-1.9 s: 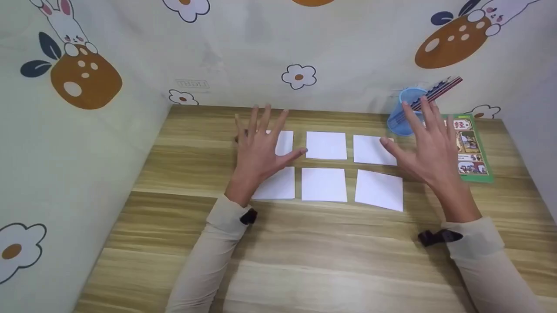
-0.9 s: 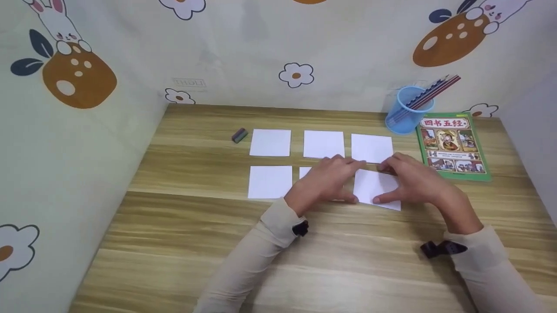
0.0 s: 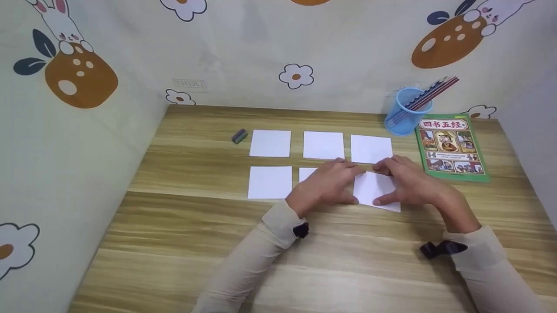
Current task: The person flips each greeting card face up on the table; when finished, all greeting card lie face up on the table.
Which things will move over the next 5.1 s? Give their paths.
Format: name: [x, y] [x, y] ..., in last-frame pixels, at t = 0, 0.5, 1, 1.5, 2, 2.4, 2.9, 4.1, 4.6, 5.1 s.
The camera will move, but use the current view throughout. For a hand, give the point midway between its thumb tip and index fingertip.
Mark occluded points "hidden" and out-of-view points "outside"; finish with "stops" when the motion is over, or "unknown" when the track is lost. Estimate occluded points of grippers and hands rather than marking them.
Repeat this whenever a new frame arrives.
sunflower greeting card: [377, 190] [376, 190] [369, 183] [370, 178] [380, 182] stops
left hand: [358, 189] [361, 190] [365, 159] [365, 164] [354, 176] [353, 192] [342, 188] [313, 186] [312, 180] [314, 155]
right hand: [370, 187] [371, 185] [372, 172] [377, 170] [372, 173] [364, 187] [361, 187] [317, 184] [317, 182] [317, 173]

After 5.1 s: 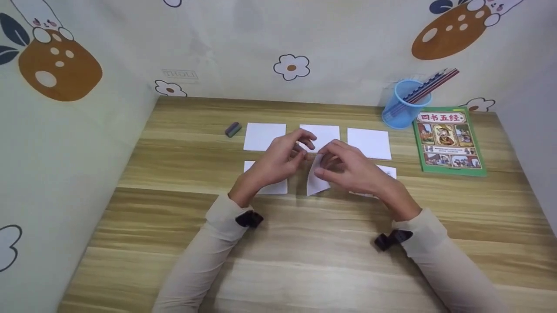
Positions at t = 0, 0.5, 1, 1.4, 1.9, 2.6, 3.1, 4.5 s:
left hand: [310, 150] [308, 161] [303, 165] [302, 172] [304, 175] [272, 179] [261, 179] [268, 154]
right hand: [313, 168] [315, 170] [317, 181] [319, 181] [319, 181] [319, 182] [278, 183] [273, 152]

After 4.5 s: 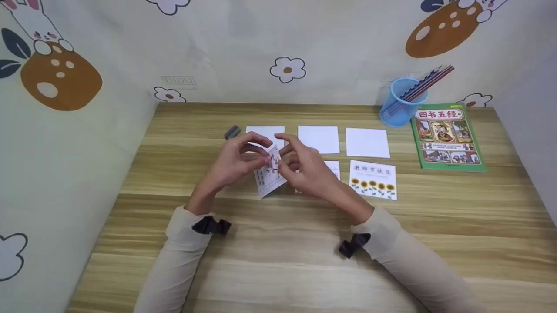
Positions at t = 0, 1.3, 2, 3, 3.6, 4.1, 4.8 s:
left hand: [267, 156] [256, 176] [267, 164] [340, 165] [351, 152] [356, 152] [356, 142]
right hand: [271, 154] [279, 178] [294, 165] [370, 151] [369, 152] [369, 153] [375, 142]

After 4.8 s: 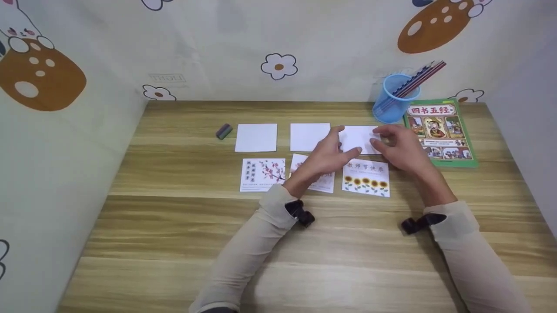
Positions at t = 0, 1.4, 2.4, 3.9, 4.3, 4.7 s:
calligraphy card 老师您辛苦了: [360, 140] [363, 128] [365, 142] stops
left hand: [348, 140] [356, 130] [359, 182] [296, 155] [300, 152] [312, 144]
right hand: [368, 139] [368, 122] [370, 142] [314, 148] stops

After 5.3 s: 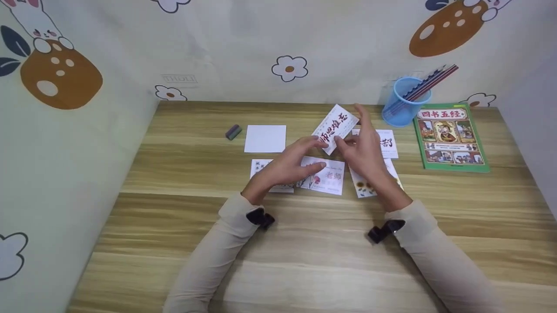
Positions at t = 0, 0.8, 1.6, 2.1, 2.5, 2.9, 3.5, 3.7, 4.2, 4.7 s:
calligraphy card 师恩难忘: [335, 130] [330, 139] [322, 139] stops
left hand: [322, 158] [319, 170] [310, 168] [310, 172] [309, 173] [310, 172] [282, 158] [267, 152] [253, 153] [254, 156]
right hand: [339, 127] [336, 141] [330, 147] [320, 156] [321, 157] [320, 156] [296, 159] [282, 159] [269, 164] [270, 165]

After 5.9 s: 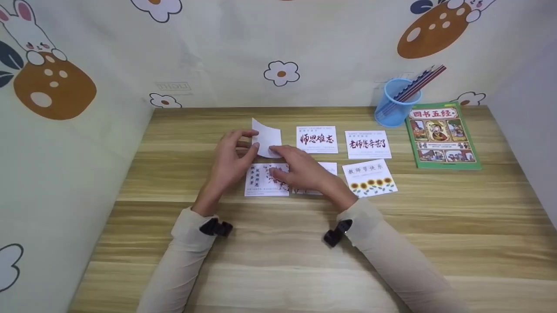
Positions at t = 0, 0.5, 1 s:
left hand: [255, 143] [266, 146] [265, 163]
right hand: [267, 161] [264, 154] [281, 150]

